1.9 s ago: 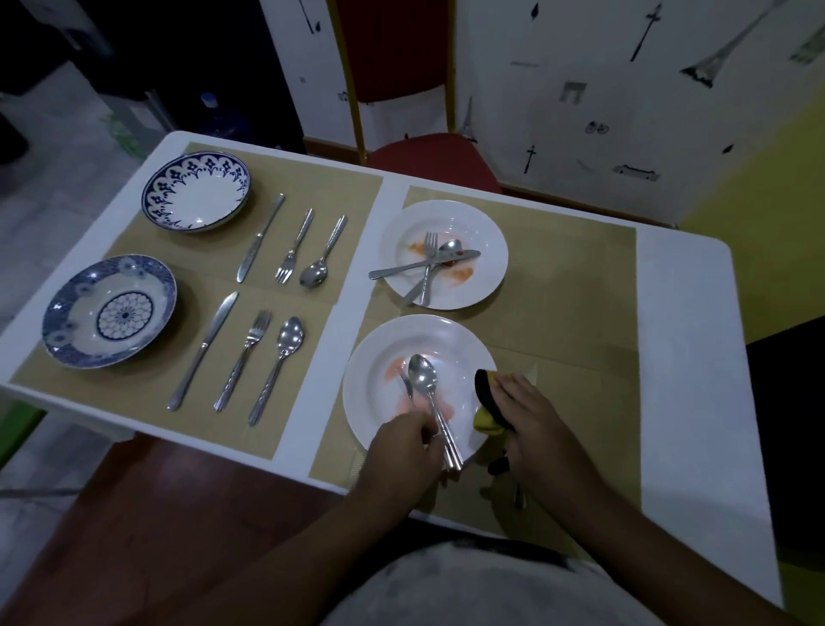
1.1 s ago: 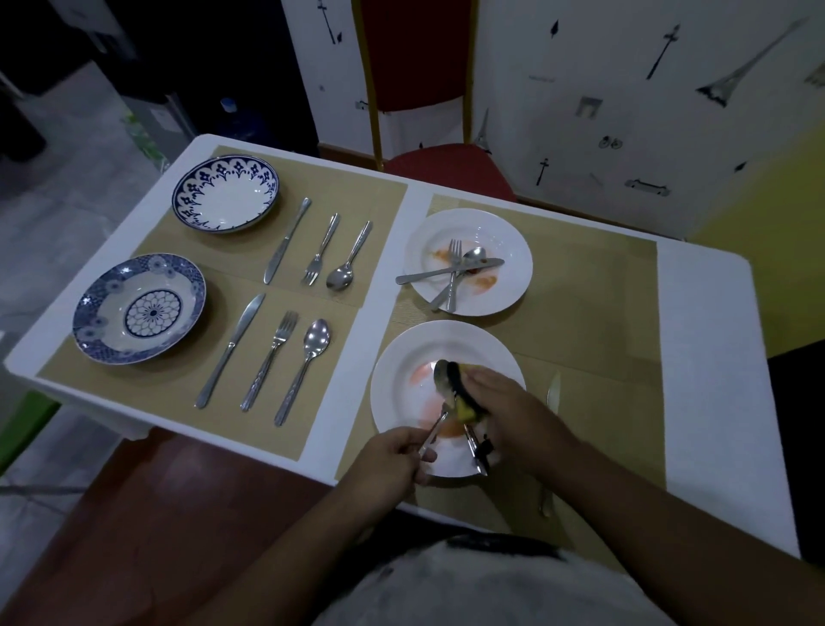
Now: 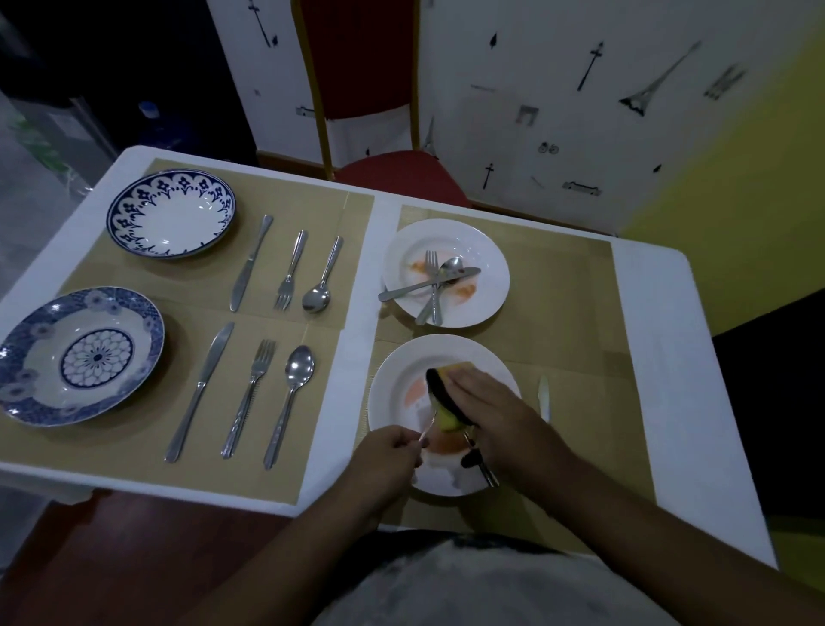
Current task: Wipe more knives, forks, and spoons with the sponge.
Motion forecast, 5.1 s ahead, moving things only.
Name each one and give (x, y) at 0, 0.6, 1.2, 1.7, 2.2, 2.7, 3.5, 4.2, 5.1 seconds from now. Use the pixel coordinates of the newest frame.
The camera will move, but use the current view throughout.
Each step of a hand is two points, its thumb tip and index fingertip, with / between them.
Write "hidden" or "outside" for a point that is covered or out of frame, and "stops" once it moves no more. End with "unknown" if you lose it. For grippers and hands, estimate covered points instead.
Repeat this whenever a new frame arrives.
yellow and black sponge: (446, 398) (451, 401) (559, 409) (635, 445) (618, 445) (625, 428) (505, 425) (465, 391) (472, 391)
metal fork: (428, 428) (424, 432) (518, 430) (589, 443) (588, 427) stops
metal spoon: (480, 462) (480, 462) (480, 462) (480, 462) (480, 462) (480, 462) (468, 423) (424, 425) (438, 412)
left hand: (413, 439)/(430, 444) (404, 446)/(421, 446) (517, 445)/(517, 441) (591, 454)/(590, 452) (586, 476)/(582, 422) (596, 452)/(581, 406) (462, 454)/(456, 445) (398, 454)/(421, 447) (414, 431)/(437, 435)
right hand: (465, 442)/(447, 377) (466, 452)/(451, 382) (581, 438)/(568, 382) (656, 476)/(637, 413) (620, 499)/(615, 422) (650, 450)/(632, 403) (535, 447)/(502, 396) (482, 447)/(463, 382) (484, 416)/(471, 366)

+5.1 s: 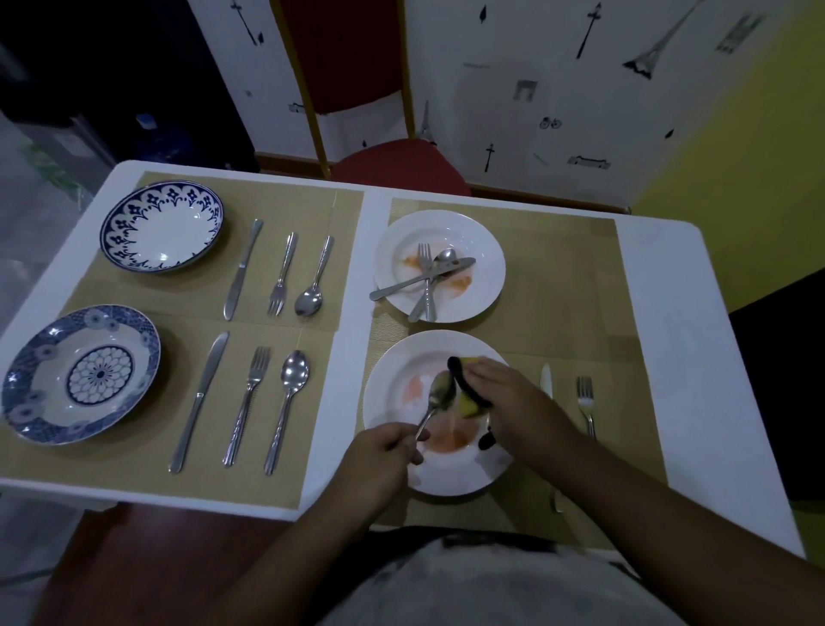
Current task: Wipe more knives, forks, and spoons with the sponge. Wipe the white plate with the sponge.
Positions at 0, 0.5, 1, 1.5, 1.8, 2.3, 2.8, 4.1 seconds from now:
yellow and black sponge: (467, 388) (544, 405) (661, 432) (664, 441) (667, 442) (595, 391) (480, 413) (455, 356)
white plate: (438, 412) (438, 412) (438, 412) (438, 412) (438, 412) (438, 412) (443, 415) (470, 384)
metal spoon: (429, 413) (499, 415) (621, 432) (636, 423) stops
left hand: (406, 434)/(430, 436) (495, 433)/(513, 434) (618, 445)/(621, 447) (645, 475)/(632, 410) (652, 471)/(634, 404) (555, 431)/(522, 373) (391, 414)/(377, 402) (380, 356)/(408, 363)
right hand: (480, 414)/(464, 363) (574, 420)/(541, 371) (695, 461)/(670, 407) (678, 470)/(671, 419) (682, 470)/(677, 417) (621, 415)/(607, 365) (491, 459)/(469, 387) (472, 369)/(449, 333)

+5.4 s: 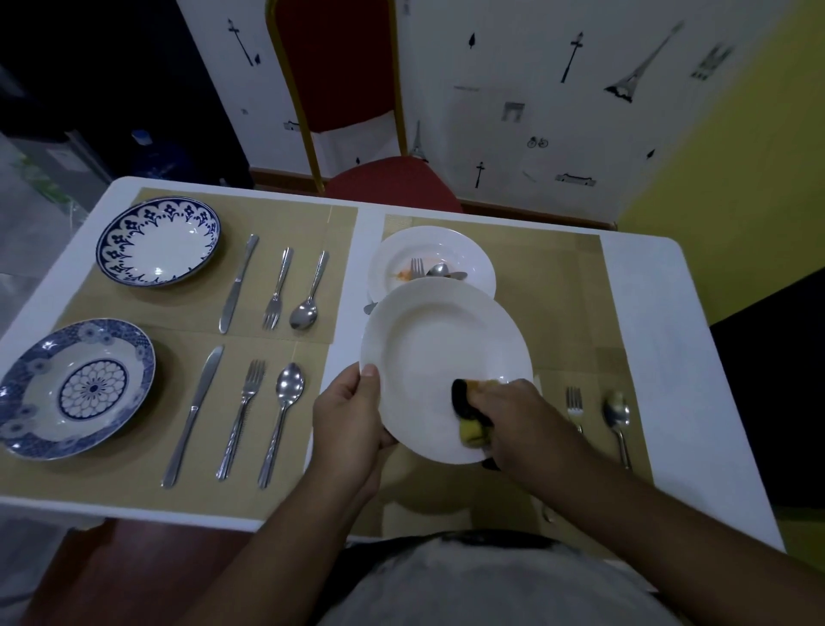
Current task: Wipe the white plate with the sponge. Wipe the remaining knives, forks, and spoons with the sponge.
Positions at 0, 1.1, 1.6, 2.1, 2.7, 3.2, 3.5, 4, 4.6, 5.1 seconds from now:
yellow and black sponge: (472, 412) (416, 383) (472, 441) (474, 422) (455, 435) (442, 351) (453, 343) (470, 298) (478, 263) (418, 280)
white plate: (446, 369) (473, 382) (425, 420) (426, 434) (431, 422) stops
metal table knife: (452, 276) (452, 276) (452, 276) (452, 276) (452, 276) (452, 276) (426, 284) (449, 276) (435, 272) (432, 249)
left hand: (371, 367)/(396, 372) (390, 364)/(412, 363) (353, 409)/(371, 406) (359, 425)/(378, 432) (399, 434)/(365, 390) (395, 315)/(392, 311) (409, 301)/(397, 297) (423, 294)/(427, 304) (412, 308)/(428, 311) (403, 297)/(411, 297)
right hand: (488, 456)/(471, 418) (441, 387)/(400, 360) (495, 455)/(460, 438) (506, 433)/(470, 398) (466, 456)/(448, 430) (451, 366)/(434, 339) (463, 360)/(446, 323) (471, 317)/(462, 278) (492, 277)/(478, 238) (441, 294)/(419, 261)

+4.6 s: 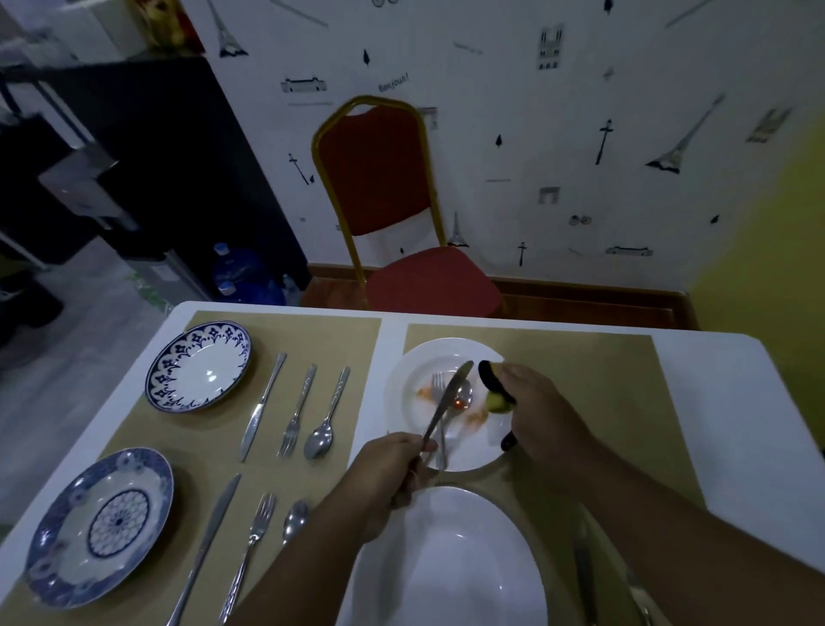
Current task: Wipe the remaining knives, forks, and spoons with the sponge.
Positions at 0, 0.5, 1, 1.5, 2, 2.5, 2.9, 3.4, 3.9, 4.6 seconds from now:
yellow and black sponge: (495, 390) (423, 418) (476, 392) (456, 419) (509, 428) (602, 459) (639, 460) (620, 456) (613, 459) (499, 446)
metal table knife: (441, 409) (438, 383) (418, 418) (432, 442) (451, 406) (587, 486) (582, 447) (576, 433) (570, 424) (570, 424)
metal fork: (440, 419) (440, 419) (440, 419) (440, 419) (440, 419) (440, 419) (440, 419) (440, 419) (440, 419) (439, 403)
left hand: (418, 451)/(436, 453) (407, 437)/(417, 437) (382, 452)/(406, 460) (413, 468)/(429, 477) (446, 446)/(455, 448) (563, 461)/(566, 452) (590, 431)/(582, 422) (569, 429)/(567, 426) (592, 474)/(581, 429) (447, 425)/(433, 424)
right hand: (513, 406)/(493, 361) (448, 435)/(425, 395) (503, 410)/(483, 359) (472, 448)/(456, 390) (524, 440)/(504, 397) (644, 498)/(613, 433) (670, 489)/(644, 429) (653, 485)/(617, 429) (623, 510)/(619, 431) (522, 476)/(508, 412)

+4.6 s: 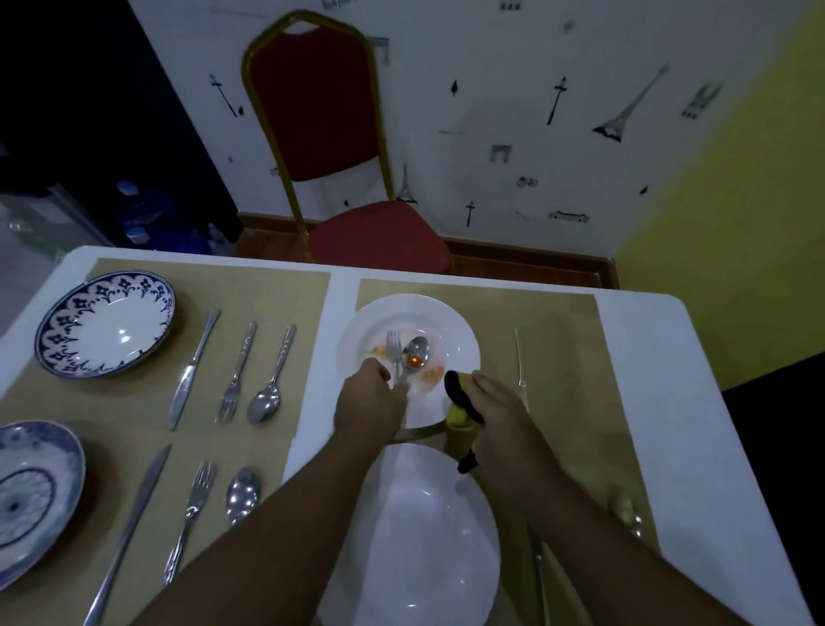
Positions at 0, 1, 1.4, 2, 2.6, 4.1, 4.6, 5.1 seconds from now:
yellow and black sponge: (460, 403) (433, 371) (388, 389) (449, 392) (584, 412) (567, 380) (446, 408) (403, 380)
metal fork: (396, 361) (365, 383) (374, 408) (392, 390) (529, 421) hidden (557, 387) (557, 387)
metal spoon: (409, 365) (409, 365) (409, 365) (409, 365) (409, 365) (409, 365) (409, 371) (383, 386)
left hand: (405, 384)/(390, 383) (341, 408)/(363, 405) (354, 427)/(378, 422) (386, 402)/(395, 407) (536, 426)/(525, 423) (507, 404)/(500, 385) (399, 392)/(394, 377) (363, 400)/(388, 399)
right hand: (482, 430)/(470, 368) (449, 392)/(440, 339) (418, 444)/(389, 373) (469, 417)/(456, 361) (611, 446)/(594, 384) (585, 411)/(575, 348) (455, 439)/(453, 371) (425, 404)/(398, 350)

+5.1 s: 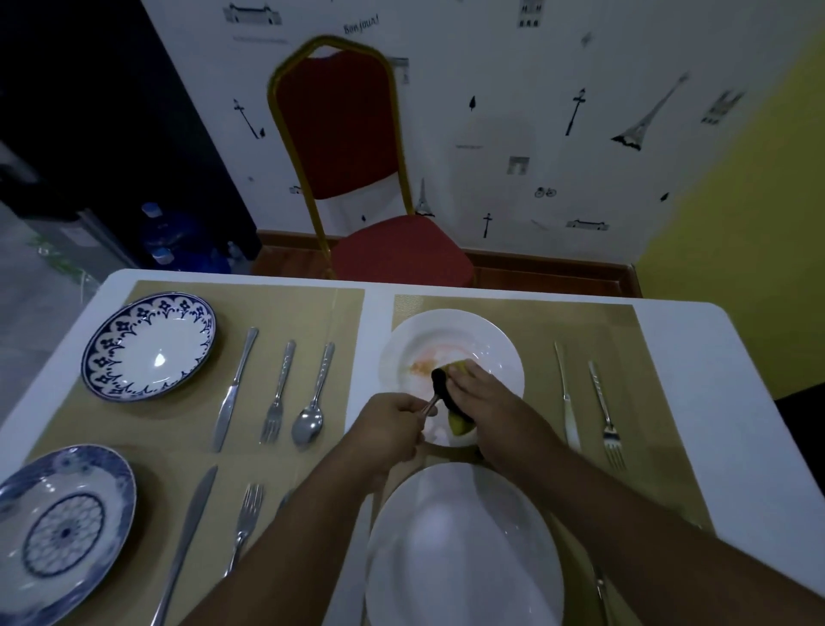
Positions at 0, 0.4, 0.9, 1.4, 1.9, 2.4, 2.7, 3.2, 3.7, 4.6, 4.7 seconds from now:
yellow and black sponge: (452, 398) (456, 392) (441, 399) (465, 380) (461, 380) (530, 403) (592, 408) (679, 419) (676, 429) (676, 418) (682, 427)
metal spoon: (432, 404) (425, 406) (427, 405) (412, 389) (429, 401) (480, 385) (551, 422) (650, 422) (658, 406) (658, 422) (658, 422)
left hand: (412, 419)/(438, 417) (406, 426)/(427, 421) (416, 412)/(433, 408) (401, 408)/(418, 412) (424, 415)/(431, 420) (473, 389)/(485, 401) (557, 399)/(549, 393) (636, 406)/(649, 411) (646, 414)/(647, 412) (630, 449)/(625, 441) (635, 446)/(640, 448)
right hand: (475, 422)/(446, 367) (477, 409)/(452, 362) (467, 418)/(441, 368) (496, 392)/(474, 343) (482, 410)/(459, 357) (552, 419)/(529, 369) (610, 431)/(590, 375) (713, 444)/(680, 392) (699, 452)/(668, 403) (708, 443)/(682, 390) (713, 451)/(691, 401)

